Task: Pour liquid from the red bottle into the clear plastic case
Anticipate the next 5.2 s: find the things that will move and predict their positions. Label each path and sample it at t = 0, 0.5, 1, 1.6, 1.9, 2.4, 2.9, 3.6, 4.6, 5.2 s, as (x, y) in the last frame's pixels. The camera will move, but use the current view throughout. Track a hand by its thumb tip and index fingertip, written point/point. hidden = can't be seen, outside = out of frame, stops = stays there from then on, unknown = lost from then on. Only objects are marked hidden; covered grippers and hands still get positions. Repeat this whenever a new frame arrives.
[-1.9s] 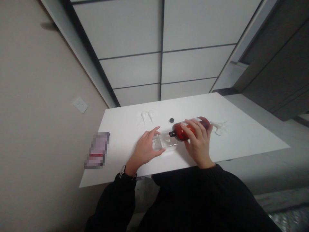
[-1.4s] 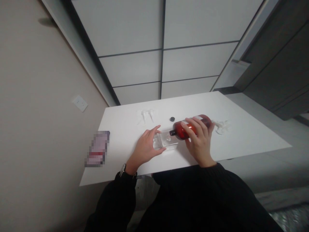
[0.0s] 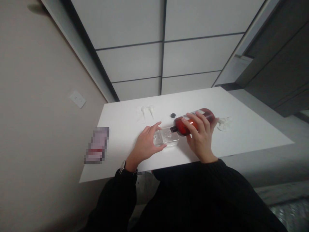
red bottle: (194, 122) (193, 121) (194, 120) (196, 119) (196, 119) (197, 118) (197, 118) (196, 117) (196, 116) (193, 116)
right hand: (188, 128)/(181, 118) (189, 128)/(181, 118) (190, 128)/(181, 118) (191, 127)/(181, 118) (191, 127)/(182, 118) (192, 126)/(182, 117) (193, 126)/(182, 117) (192, 125)/(179, 118) (192, 124)/(177, 119) (187, 124)/(174, 120)

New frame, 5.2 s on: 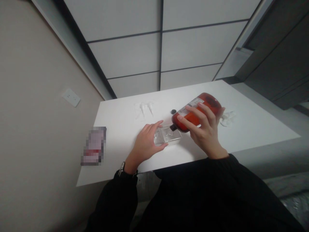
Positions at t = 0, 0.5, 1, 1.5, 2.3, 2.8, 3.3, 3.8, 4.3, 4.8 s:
red bottle: (197, 112) (197, 111) (197, 112) (196, 113) (195, 120) (193, 122) (193, 120) (191, 120) (188, 119) (188, 119)
left hand: (165, 143)/(164, 122) (166, 143)/(164, 122) (166, 143)/(164, 122) (165, 143)/(163, 122) (166, 145)/(162, 121) (166, 147)/(159, 119) (152, 147)/(140, 119) (152, 147)/(141, 121) (152, 147)/(140, 120) (137, 108)/(136, 104)
right hand: (190, 121)/(176, 117) (188, 121)/(175, 118) (186, 123)/(174, 120) (191, 124)/(176, 116) (186, 125)/(201, 115) (183, 127)/(198, 117) (185, 123)/(198, 113) (184, 127)/(195, 111) (195, 130)/(200, 109) (183, 111)/(179, 104)

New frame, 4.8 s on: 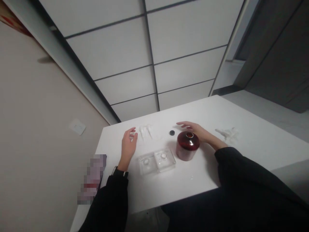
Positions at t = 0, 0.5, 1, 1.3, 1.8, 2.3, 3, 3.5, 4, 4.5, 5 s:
black bottle cap: (172, 133) (188, 121) (189, 134) (189, 136) (187, 135) (185, 135) (189, 133) stops
white pump head: (141, 132) (141, 132) (141, 132) (141, 132) (141, 132) (141, 132) (137, 147) (142, 161) (146, 161) stops
left hand: (136, 134)/(136, 129) (137, 134)/(136, 128) (138, 134)/(136, 128) (139, 134)/(138, 129) (139, 134)/(138, 129) (140, 130)/(138, 126) (141, 151)/(137, 141) (147, 162)/(147, 155) (154, 167)/(133, 142) stops
right hand: (181, 133)/(177, 126) (186, 125)/(185, 120) (189, 137)/(184, 131) (187, 141)/(180, 135) (186, 140)/(188, 129) (184, 139)/(180, 133) (187, 138)/(183, 130) stops

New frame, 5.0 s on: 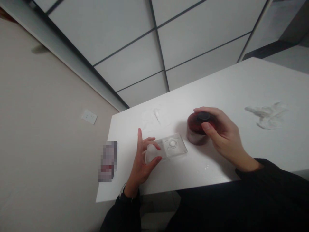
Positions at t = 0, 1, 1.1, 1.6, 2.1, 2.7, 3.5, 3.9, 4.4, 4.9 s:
white pump head: (151, 151) (151, 150) (151, 149) (158, 148) stops
white pump head: (156, 115) (156, 115) (156, 115) (156, 115) (156, 114) (167, 134) (175, 139) (173, 141) stops
left hand: (161, 155)/(137, 129) (156, 150)/(153, 145) (157, 150)/(152, 146) (167, 149)/(152, 123) (160, 110)/(155, 110) (171, 139)/(167, 130) (177, 151)/(189, 120) (175, 148)/(175, 111) (172, 148)/(173, 114) (171, 147)/(177, 114)

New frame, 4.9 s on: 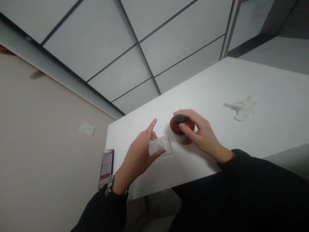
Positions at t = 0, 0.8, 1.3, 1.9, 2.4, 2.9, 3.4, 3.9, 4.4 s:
red bottle: (182, 130) (182, 130) (182, 130) (180, 133) (176, 134) (177, 133) (177, 133) (176, 133) (177, 137)
black bottle cap: (180, 119) (180, 119) (180, 119) (176, 123) (173, 124) (174, 124) (173, 125) (171, 124) (174, 126)
left hand: (158, 149)/(157, 119) (158, 150)/(157, 121) (157, 150)/(157, 122) (162, 147)/(156, 141) (163, 146)/(158, 139) (161, 147)/(161, 140) (162, 163)/(159, 125) (159, 163)/(131, 120) (152, 164)/(142, 142)
right hand: (178, 124)/(174, 118) (177, 125)/(173, 118) (177, 125)/(173, 118) (175, 130)/(169, 123) (169, 139)/(166, 124) (169, 141)/(167, 123) (169, 143)/(167, 122) (171, 148)/(168, 118) (200, 113)/(187, 105)

